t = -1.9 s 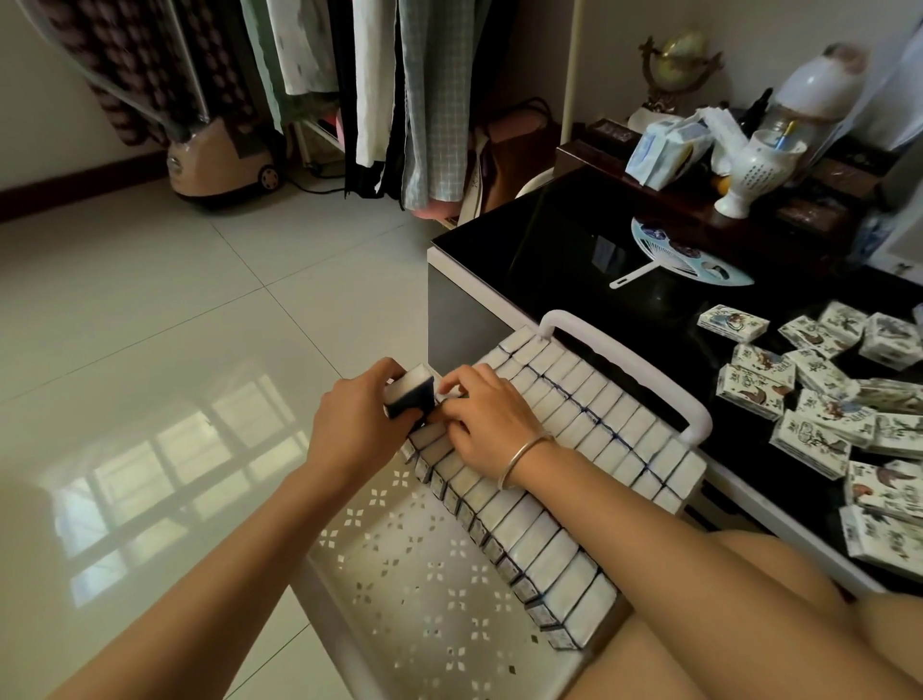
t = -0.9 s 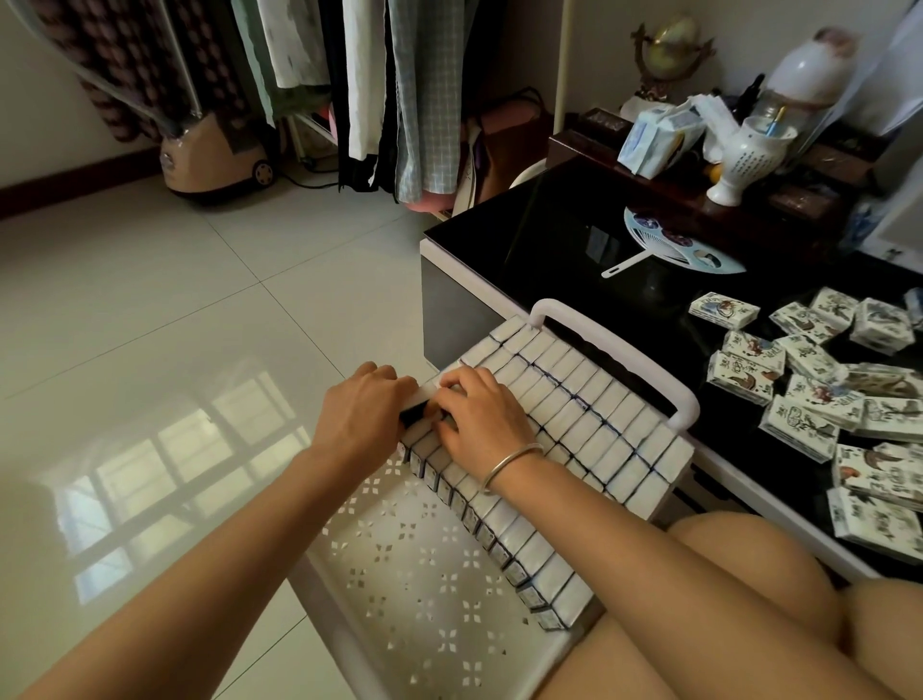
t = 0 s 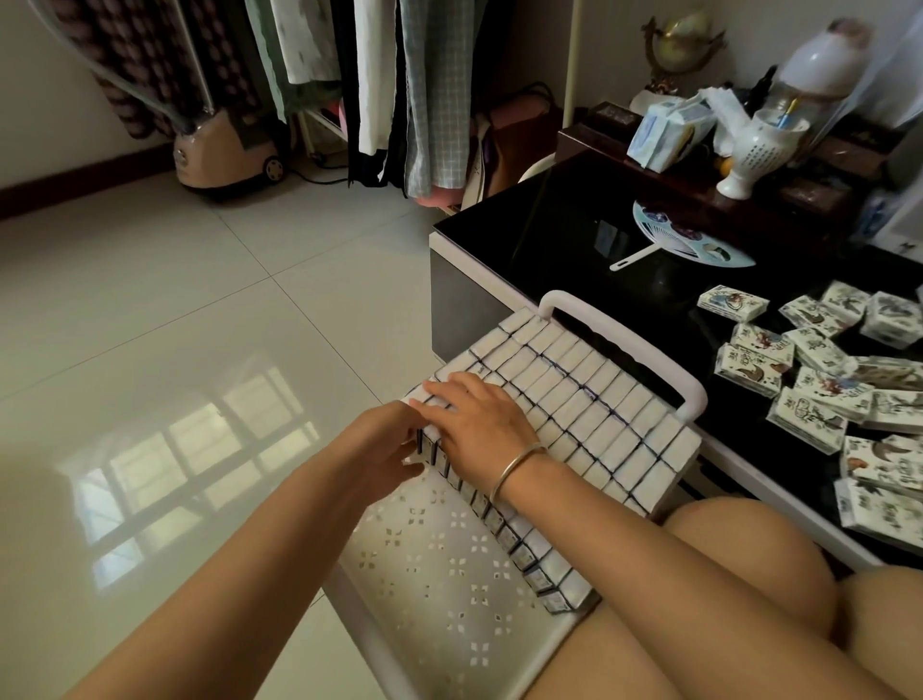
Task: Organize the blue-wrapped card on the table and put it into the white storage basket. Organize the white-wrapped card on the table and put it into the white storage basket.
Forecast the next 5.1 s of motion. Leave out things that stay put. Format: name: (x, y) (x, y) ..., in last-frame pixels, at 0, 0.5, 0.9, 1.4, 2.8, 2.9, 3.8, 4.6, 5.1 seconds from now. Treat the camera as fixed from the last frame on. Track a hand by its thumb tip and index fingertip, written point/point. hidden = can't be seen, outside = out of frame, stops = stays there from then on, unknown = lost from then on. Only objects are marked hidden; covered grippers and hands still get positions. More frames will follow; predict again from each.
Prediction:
white illustrated pack: (881, 512) (881, 512) (881, 512) (882, 508) (780, 471) (714, 479) (555, 633) stops
white illustrated pack: (883, 462) (883, 462) (883, 462) (883, 462) (734, 453) (674, 465) (520, 604) (524, 598) (527, 605)
left hand: (427, 426)/(429, 419) (425, 417)/(406, 405) (687, 435)/(723, 419) (801, 446)/(836, 444) (722, 486)/(758, 419) (661, 499)/(697, 435) (499, 621)/(534, 565) (512, 605)/(515, 584) (539, 558)/(530, 569)
right hand: (443, 427)/(412, 394) (473, 410)/(446, 375) (741, 439)/(707, 413) (856, 495)/(921, 519) (733, 491)/(751, 429) (672, 496)/(692, 444) (513, 638)/(560, 577) (534, 602)/(583, 580) (620, 561)/(642, 555)

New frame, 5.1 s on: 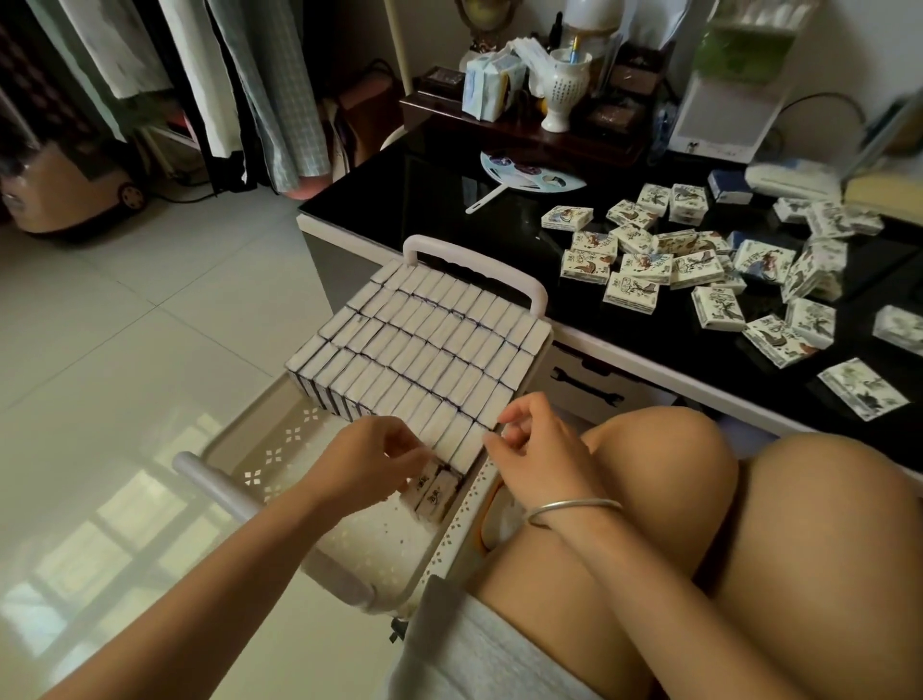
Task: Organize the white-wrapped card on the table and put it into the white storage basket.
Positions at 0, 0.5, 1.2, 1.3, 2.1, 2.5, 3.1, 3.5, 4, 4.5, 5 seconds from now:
white illustrated pack: (630, 292) (630, 292) (630, 318) (630, 316) (413, 365) (357, 452) (399, 474) (402, 468) (392, 465) stops
white illustrated pack: (718, 307) (718, 307) (700, 317) (695, 319) (450, 383) (398, 469) (417, 480) (418, 479) (407, 474) stops
left hand: (426, 448)/(421, 459) (635, 337)/(642, 325) (612, 326)/(618, 307) (617, 325)/(621, 301) (415, 377)/(415, 327) (354, 457)/(367, 404) (394, 467)/(385, 450) (405, 480)/(395, 457) (390, 423)/(383, 427) (594, 318)/(598, 312) (590, 302)/(591, 262)
right hand: (485, 426)/(502, 417) (709, 340)/(699, 332) (682, 321)/(708, 306) (686, 327)/(704, 303) (454, 384)/(457, 347) (383, 491)/(396, 445) (396, 496)/(420, 451) (402, 492)/(422, 454) (476, 402)/(481, 388) (650, 328)/(642, 310) (623, 300)/(637, 261)

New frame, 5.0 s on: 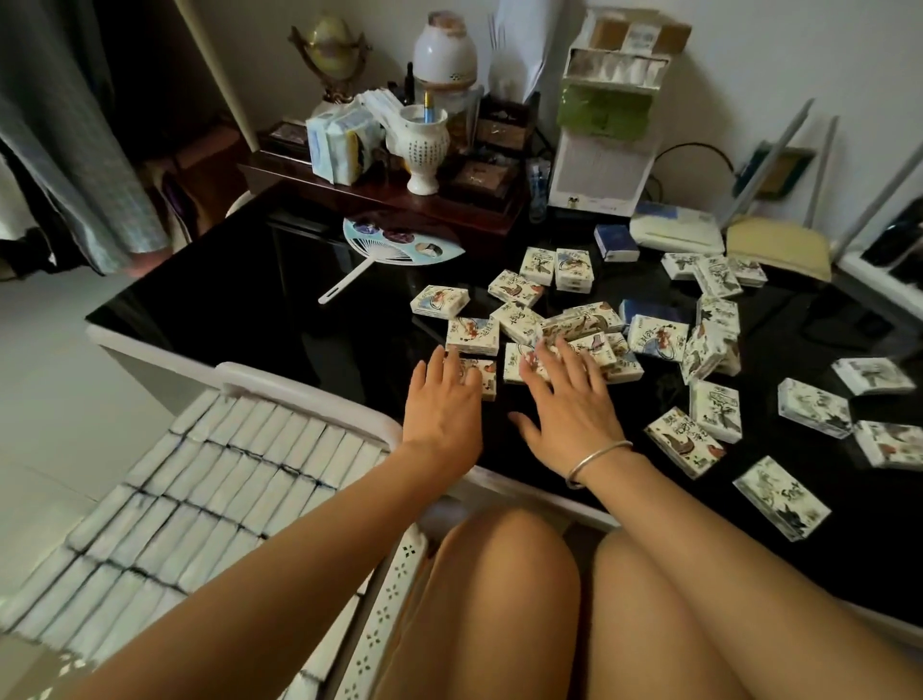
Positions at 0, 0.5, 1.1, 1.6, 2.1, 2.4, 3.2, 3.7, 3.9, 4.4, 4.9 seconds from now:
white illustrated pack: (472, 378) (485, 403) (386, 444) outside outside outside outside stops
white illustrated pack: (528, 364) (541, 410) (423, 463) outside outside outside outside stops
white illustrated pack: (473, 335) (473, 335) (473, 335) (473, 335) (473, 335) (473, 335) (473, 335) (473, 335) (473, 335) (476, 341) (476, 374)
white illustrated pack: (588, 354) (588, 354) (588, 354) (588, 354) (588, 354) (588, 354) (588, 354) (588, 354) (584, 352) (576, 383) (525, 395)
left hand: (473, 411)/(471, 359) (487, 425)/(476, 367) (402, 490)/(376, 371) outside/(37, 618) outside/(141, 667) outside (117, 654)/(91, 697) (439, 453)/(448, 454) (471, 392)/(489, 378) (469, 372)/(479, 321) (480, 390)/(470, 330)
right hand: (512, 406)/(523, 354) (529, 426)/(548, 368) (411, 502)/(423, 427) outside/(122, 696) outside outside/(170, 689) (260, 637)/(246, 603) (503, 432)/(502, 391) (574, 402)/(556, 347) (554, 402)/(560, 377) (517, 409)/(539, 349)

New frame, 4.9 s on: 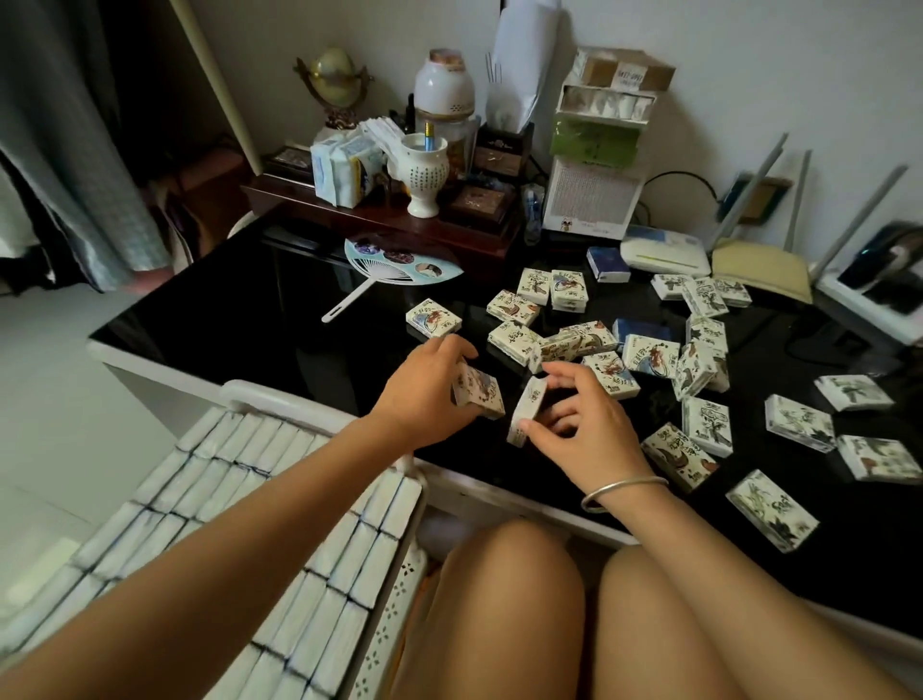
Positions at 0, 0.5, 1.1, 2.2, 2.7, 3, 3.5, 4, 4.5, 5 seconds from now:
white illustrated pack: (479, 390) (243, 548) outside outside hidden hidden hidden hidden hidden hidden
white illustrated pack: (526, 410) (330, 523) outside outside hidden hidden hidden hidden hidden outside
white illustrated pack: (515, 342) (515, 342) (515, 342) (515, 342) (515, 342) (515, 342) (520, 340) (520, 380) (495, 418) (258, 529)
white illustrated pack: (554, 349) (554, 349) (554, 349) (554, 349) (554, 349) (554, 349) (555, 361) (571, 374) (576, 432) (376, 511)
left hand: (483, 406)/(473, 347) (257, 552)/(249, 448) outside/(55, 684) outside (241, 587)/(242, 590) (421, 424)/(440, 410) (498, 373)/(510, 331) (537, 380)/(518, 375) (521, 414)/(478, 399) (252, 498)/(258, 496)
right hand: (519, 424)/(540, 366) (341, 540)/(348, 455) outside outside/(142, 675) (334, 541)/(317, 523) (505, 418)/(504, 389) (560, 373)/(547, 339) (575, 381)/(578, 365) (594, 409)/(573, 379) (319, 508)/(365, 475)

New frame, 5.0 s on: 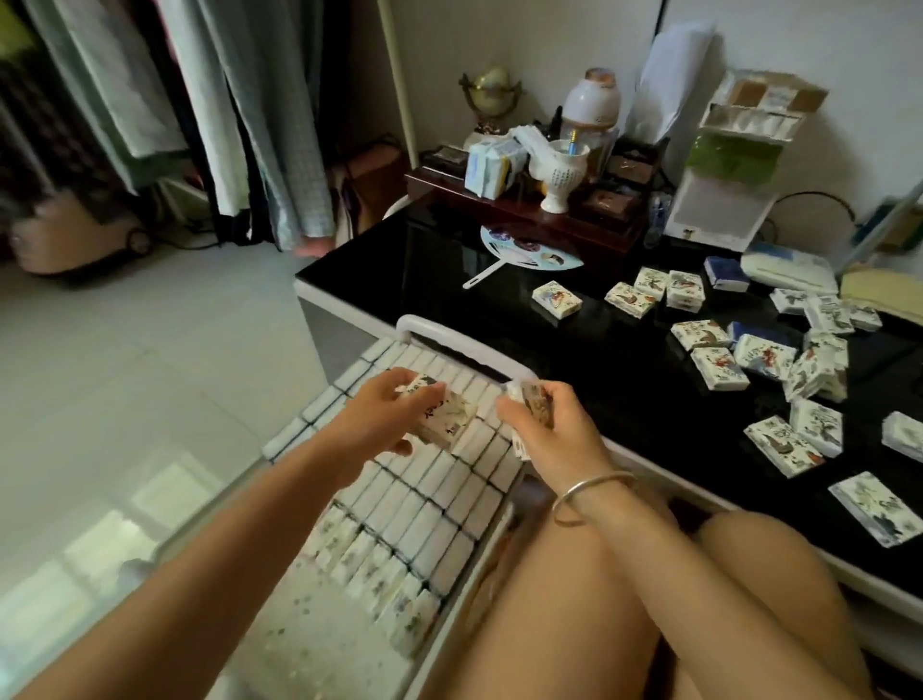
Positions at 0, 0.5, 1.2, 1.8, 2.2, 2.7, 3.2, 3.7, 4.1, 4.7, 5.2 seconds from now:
white illustrated pack: (438, 411) (236, 467) (286, 503) hidden hidden hidden hidden hidden hidden (269, 504) (269, 504)
white illustrated pack: (528, 413) (292, 492) (311, 513) hidden hidden hidden hidden hidden hidden (281, 516) (281, 516)
white illustrated pack: (557, 299) (557, 299) (557, 299) (557, 299) (557, 299) (560, 300) (578, 339) (564, 318) (442, 361) (222, 466) (227, 468)
white illustrated pack: (630, 299) (630, 299) (630, 299) (630, 299) (630, 299) (625, 297) (624, 321) (611, 359) (462, 358) (329, 444) (243, 479)
left hand: (443, 384)/(437, 391) (238, 468)/(240, 470) (290, 523)/(288, 505) (367, 438)/(373, 442) (563, 336)/(577, 321) (563, 331)/(565, 299) (573, 359)/(590, 320) (579, 312)/(564, 282) (442, 342)/(452, 325) (240, 478)/(243, 429) (210, 475)/(233, 439)
right hand: (493, 397)/(518, 389) (253, 521)/(290, 460) (280, 553)/(328, 455) (413, 417)/(414, 391) (619, 347)/(625, 318) (615, 333)/(629, 279) (616, 330)/(634, 318) (599, 349)/(625, 341) (439, 382)/(462, 327) (321, 468)/(338, 409) (235, 494)/(265, 438)

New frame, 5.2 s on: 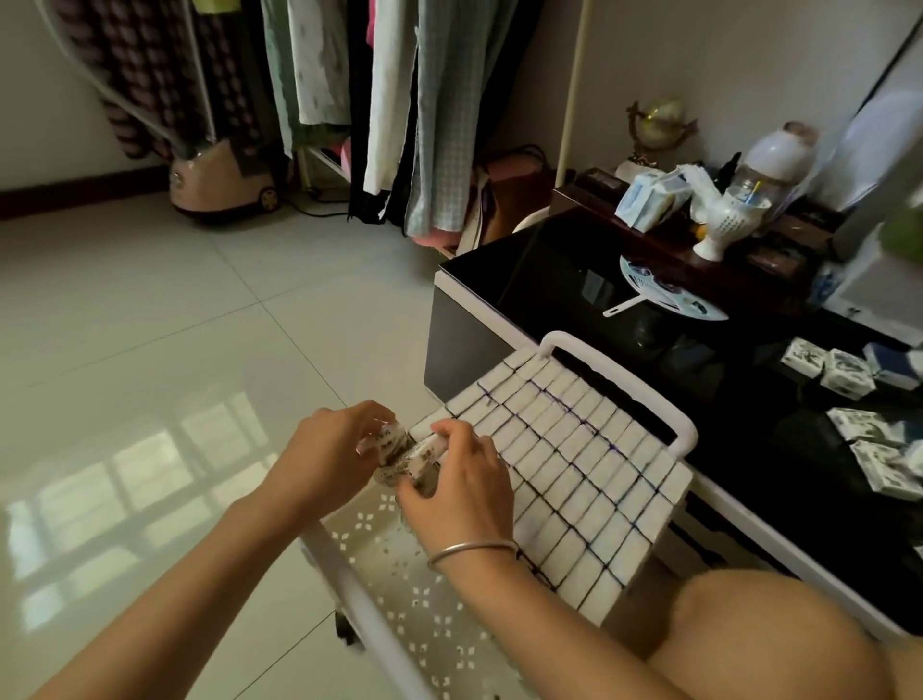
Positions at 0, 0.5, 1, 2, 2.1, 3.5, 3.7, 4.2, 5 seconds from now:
white illustrated pack: (385, 442) (404, 469) hidden hidden hidden (402, 469) stops
white illustrated pack: (417, 460) (417, 482) hidden hidden hidden (412, 476) stops
white illustrated pack: hidden hidden hidden outside outside (507, 591) (492, 609) (493, 678) (502, 671)
white illustrated pack: hidden hidden hidden outside outside (623, 662) (548, 695) outside outside
left hand: (367, 444)/(390, 415) (393, 478)/(405, 454) (424, 441)/(440, 422) outside (917, 572)/outside (520, 617)/(534, 538) (482, 633)/(533, 570) (502, 680)/(516, 615) (472, 685)/(486, 671)
right hand: (399, 472)/(433, 424) (399, 513)/(440, 439) (480, 461)/(489, 419) outside outside (544, 651)/(569, 598) outside/(531, 593) outside/(513, 620) outside/(551, 641)

